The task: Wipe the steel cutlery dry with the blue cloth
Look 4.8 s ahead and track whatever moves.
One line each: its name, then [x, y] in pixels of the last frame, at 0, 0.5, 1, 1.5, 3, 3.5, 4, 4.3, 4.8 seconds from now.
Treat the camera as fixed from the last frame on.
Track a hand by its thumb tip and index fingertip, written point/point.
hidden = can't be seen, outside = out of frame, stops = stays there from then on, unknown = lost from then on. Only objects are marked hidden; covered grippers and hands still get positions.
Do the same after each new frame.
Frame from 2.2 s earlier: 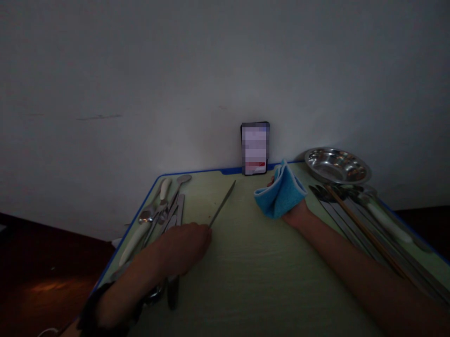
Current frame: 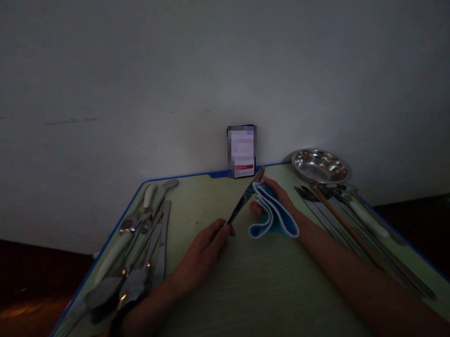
steel table knife: [237, 210] [236, 209] [236, 210] [236, 209] [237, 209] [241, 210] [241, 213] [264, 186] [239, 215]
blue cloth with white trim: [272, 213] [269, 211] [269, 211] [268, 211] hidden hidden [257, 216] [244, 214] [253, 191]
left hand: [230, 226]/[233, 238] [230, 226]/[233, 238] [230, 226]/[232, 238] [230, 227]/[232, 239] [230, 226]/[233, 239] [233, 228]/[234, 241] [233, 229]/[235, 244] [234, 231]/[241, 239] [237, 232]/[239, 244]

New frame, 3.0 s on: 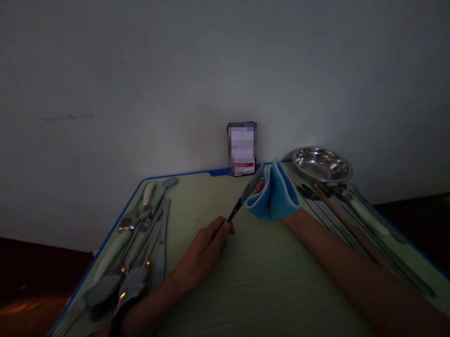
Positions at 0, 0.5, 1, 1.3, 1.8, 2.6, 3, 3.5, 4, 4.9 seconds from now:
steel table knife: [238, 207] [241, 208] [241, 211] [264, 183] [240, 213] [239, 223] [255, 227] [245, 237] [243, 236] [236, 225]
blue cloth with white trim: hidden hidden [257, 214] [244, 212] [253, 189] [258, 203] [275, 193] [258, 212] [250, 209] [240, 204]
left hand: [231, 224]/[233, 237] [233, 226]/[235, 239] [233, 227]/[235, 242] [234, 229]/[241, 237] [237, 230]/[239, 242] [239, 234]/[241, 247] [248, 256]/[243, 263] [246, 249]/[242, 258] [249, 243]/[243, 257] [241, 232]/[238, 252]

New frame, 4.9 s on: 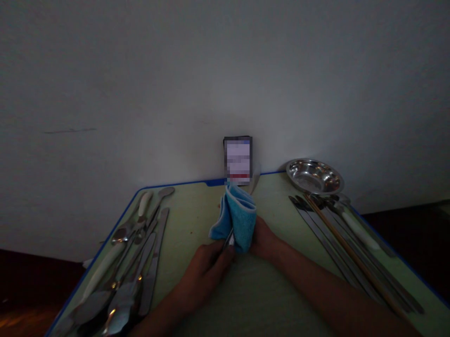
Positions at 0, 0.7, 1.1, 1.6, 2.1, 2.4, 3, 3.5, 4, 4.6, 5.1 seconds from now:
steel table knife: [231, 239] [226, 217] [236, 207] [243, 207] [259, 186] [265, 188] [262, 192] [255, 188] [238, 239] [250, 232] [249, 233]
blue cloth with white trim: [235, 217] [231, 209] [243, 208] [240, 211] [231, 214] [232, 212] [228, 209] [230, 209] [246, 210] [265, 204] [262, 204]
left hand: [236, 246]/[232, 267] [218, 227]/[222, 246] [220, 229]/[225, 246] [227, 234]/[228, 252] [232, 239]/[232, 258] [233, 240]/[232, 260] [235, 239]/[227, 228] [235, 239]/[229, 235] [238, 246]/[235, 259] [242, 279]/[238, 277] [246, 270]/[236, 264]
right hand: [235, 211]/[232, 217] [240, 208]/[238, 208] [250, 198]/[243, 199] [255, 196]/[246, 205] [245, 218]/[237, 215] [239, 211]/[232, 207] [236, 206]/[229, 202] [240, 197]/[230, 199] [244, 197]/[243, 202] [261, 193]/[259, 193] [257, 191]/[256, 195]

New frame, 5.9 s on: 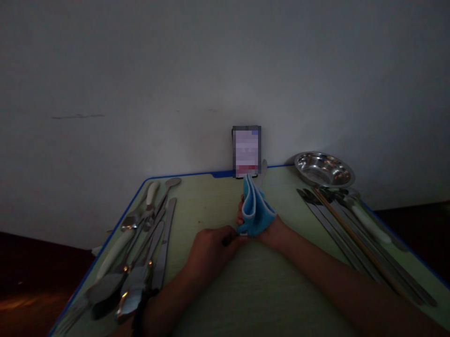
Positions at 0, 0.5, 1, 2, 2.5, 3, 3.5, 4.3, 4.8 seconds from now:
steel table knife: [243, 234] [240, 216] [269, 181] [249, 220] [252, 216] [235, 215] [251, 221] [251, 229] [249, 229]
blue cloth with white trim: [255, 209] [248, 207] [242, 206] [269, 197] [276, 190] [249, 196] [258, 192] [247, 198] [245, 205]
left hand: [245, 239]/[237, 247] [241, 228]/[234, 246] [237, 222]/[234, 242] [242, 241]/[248, 240] [244, 232]/[243, 244] [223, 214]/[232, 219] [247, 236]/[248, 229] [252, 253]/[258, 258] [252, 252]/[260, 253]

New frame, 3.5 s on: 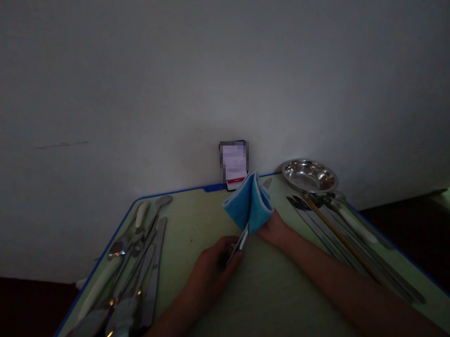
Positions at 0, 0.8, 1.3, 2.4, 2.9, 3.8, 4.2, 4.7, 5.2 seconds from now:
steel table knife: [244, 235] [244, 243] [242, 243] [238, 236] [247, 240] [242, 242] [247, 242] [247, 245] [247, 251]
blue cloth with white trim: [249, 204] [239, 212] [237, 219] hidden [262, 203] [247, 215] [261, 204] [264, 205] [267, 204]
left hand: [240, 251]/[242, 243] [247, 269]/[254, 273] [247, 268]/[254, 268] [238, 258]/[246, 257] [239, 283]/[253, 282] [240, 274]/[253, 271] [238, 288]/[246, 299] [238, 289]/[244, 295] [242, 285]/[247, 293]
right hand: [256, 189]/[245, 191] [248, 194]/[238, 200] [243, 200]/[237, 204] unknown

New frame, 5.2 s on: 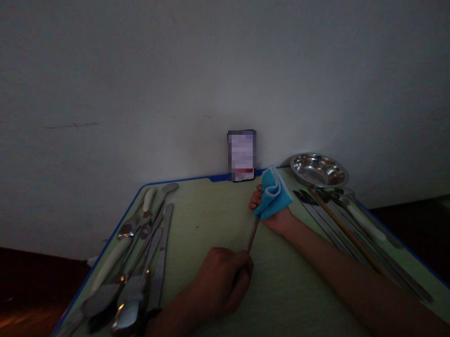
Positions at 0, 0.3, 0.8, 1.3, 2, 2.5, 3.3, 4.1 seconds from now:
steel table knife: [251, 240] [246, 227] [254, 237] [242, 231] [243, 233] [244, 232] [243, 228] [234, 257]
blue cloth with white trim: [273, 196] [262, 200] [281, 188] [274, 188] [264, 188] [265, 187] [255, 198] [275, 190]
left hand: [246, 271]/[250, 279] [238, 243]/[245, 246] [248, 257]/[251, 250] [241, 246]/[239, 233] [241, 245]/[241, 239] [241, 243]/[244, 247] [243, 244]/[237, 255] [232, 268]/[221, 281]
right hand: [266, 184]/[265, 189] [257, 186]/[256, 194] [277, 177]/[276, 185] unknown

